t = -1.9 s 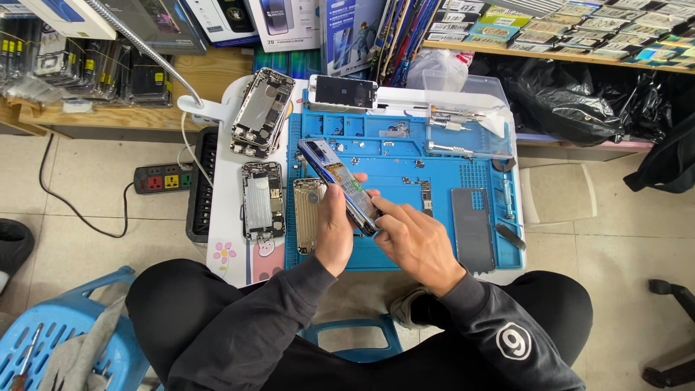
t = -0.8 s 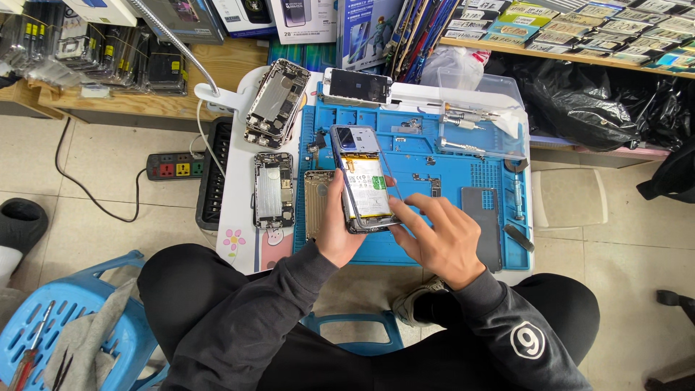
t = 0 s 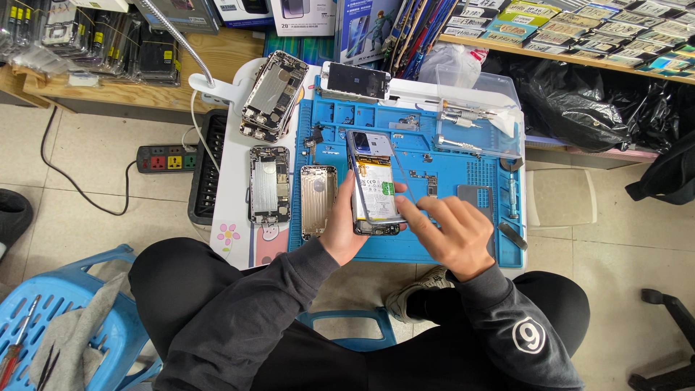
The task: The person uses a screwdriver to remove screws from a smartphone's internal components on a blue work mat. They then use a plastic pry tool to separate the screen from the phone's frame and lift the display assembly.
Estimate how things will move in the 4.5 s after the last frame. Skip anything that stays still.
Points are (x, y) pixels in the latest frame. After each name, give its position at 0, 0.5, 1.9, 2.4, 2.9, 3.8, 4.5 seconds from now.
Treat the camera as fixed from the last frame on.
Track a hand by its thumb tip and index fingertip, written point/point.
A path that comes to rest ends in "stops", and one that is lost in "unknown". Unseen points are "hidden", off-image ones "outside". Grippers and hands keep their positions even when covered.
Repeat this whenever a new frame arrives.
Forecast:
opened smartphone with white battery: (375, 185) (378, 188) (399, 214) (399, 222) (399, 224) (394, 207) (377, 195)
blue-gray phone midframe: (379, 179) (383, 186) (410, 209) (417, 220) (417, 219) (497, 123) (517, 211)
left hand: (353, 172)/(387, 166) (357, 179)/(381, 169) (408, 198)/(426, 215) (409, 204)/(421, 226) (412, 205)/(417, 232) (416, 196)/(416, 204) (381, 187)/(401, 187)
right hand: (412, 208)/(398, 200) (399, 208)/(394, 188) (428, 184)/(417, 167) (419, 191)/(408, 171) (423, 190)/(407, 169) (453, 170)/(449, 174) (564, 172)/(565, 169)

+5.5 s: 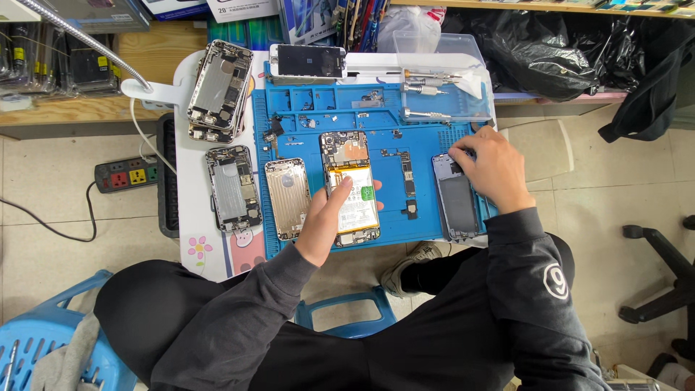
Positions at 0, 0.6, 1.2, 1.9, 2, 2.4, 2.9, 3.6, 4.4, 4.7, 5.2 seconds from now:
opened smartphone with white battery: (350, 188) (351, 189) (352, 191) (365, 200) (368, 203) (369, 201) (375, 212) (375, 215) (335, 182) (297, 159) (281, 145)
tiny dark phone component: hidden hidden hidden hidden hidden hidden hidden hidden (390, 143) (356, 107) (327, 94)
left hand: (358, 172)/(370, 176) (364, 171)/(372, 178) (373, 169)/(373, 179) (373, 190)/(375, 174) (374, 203)/(368, 178) (369, 188)/(369, 171) (361, 192)/(371, 180) (381, 211)/(372, 186) (320, 161)/(328, 162) (281, 144)/(294, 155) (273, 135)/(289, 149)
right hand: (454, 152)/(455, 152) (451, 156)/(457, 153) (449, 159)/(453, 154) (399, 174)/(386, 169) (389, 184)/(378, 177) (386, 180)/(397, 160) (376, 199)/(369, 188) (382, 190)/(382, 193) (395, 149)/(390, 145) (361, 108)/(359, 104) (334, 92)/(332, 92)

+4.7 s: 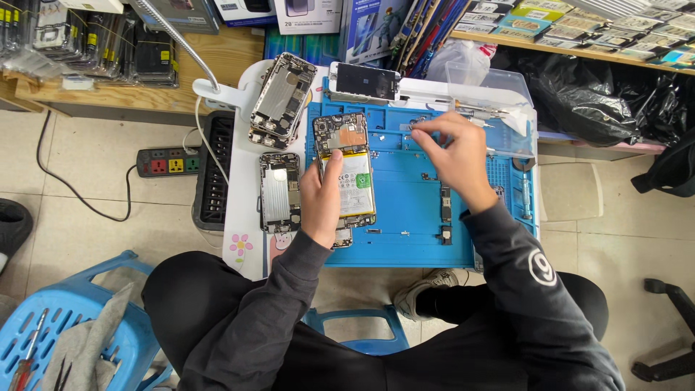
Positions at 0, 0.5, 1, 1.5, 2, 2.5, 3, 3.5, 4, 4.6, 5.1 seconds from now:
opened smartphone with white battery: (347, 171) (336, 153) (332, 149) (351, 165) (396, 196) (412, 213) (410, 220) (406, 213) (398, 220) stops
tiny dark phone component: (412, 128) (381, 113) (375, 118) (378, 120) stops
left hand: (337, 154)/(344, 165) (333, 146)/(342, 160) (330, 141)/(338, 146) (347, 147)/(354, 150) (395, 196)/(400, 184) (410, 218)/(417, 203) (409, 209)/(411, 202) (403, 191)/(399, 179) (402, 191)/(401, 181) (399, 191)/(399, 188) (396, 188)/(396, 187)
right hand: (415, 130)/(413, 126) (387, 111)/(385, 110) (381, 116)/(380, 113) (404, 106)/(399, 105) (427, 192)/(421, 187) (433, 192)/(431, 184) (428, 210)/(421, 189) (423, 209)/(423, 198) (417, 217)/(416, 203) stops

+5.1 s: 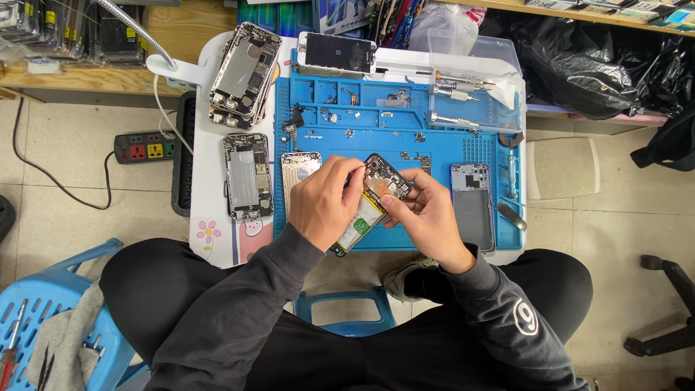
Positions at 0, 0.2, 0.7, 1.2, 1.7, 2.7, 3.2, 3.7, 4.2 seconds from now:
opened smartphone with white battery: (366, 204) (365, 205) (378, 183) (389, 164) (381, 175) (378, 182) stops
tiny silver phone component: hidden (362, 165) (336, 140) (324, 138) (320, 138) (336, 145) (342, 147) (360, 161) (381, 178)
left hand: (361, 169)/(362, 168) (360, 168)/(360, 168) (329, 146)/(334, 142) (320, 138)/(321, 132) (314, 141)/(323, 129) (333, 149)/(338, 136) (337, 153)/(343, 140) (355, 169)/(359, 153) (380, 181)/(381, 170)
right hand: (385, 199)/(384, 183) (385, 199)/(384, 183) (406, 181)/(408, 166) (413, 170)/(421, 156) (405, 182)/(433, 163) (402, 205)/(417, 160) (397, 203)/(411, 161) (398, 198)/(408, 159) (384, 184)/(378, 177)

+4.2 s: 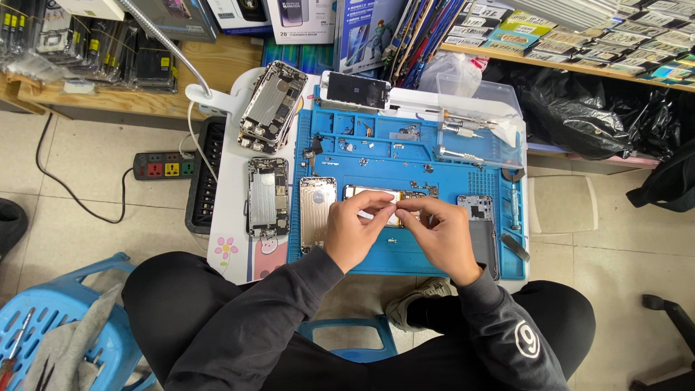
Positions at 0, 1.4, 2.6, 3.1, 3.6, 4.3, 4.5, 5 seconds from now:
left hand: (393, 206)/(395, 197) (385, 218)/(383, 203) stops
right hand: (398, 210)/(393, 203) (369, 129)/(366, 125) (441, 203)/(439, 201) (422, 198)/(427, 196) stops

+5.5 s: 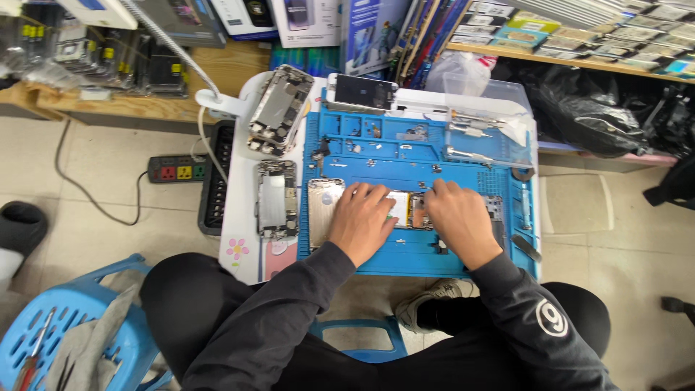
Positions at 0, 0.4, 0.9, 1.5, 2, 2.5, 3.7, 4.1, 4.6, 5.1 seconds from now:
right hand: (436, 200)/(442, 206) (428, 210)/(441, 205) (433, 202)/(442, 208) (430, 204)/(437, 203) (431, 199)/(437, 201) (434, 200)/(443, 206) (434, 194)/(439, 196) stops

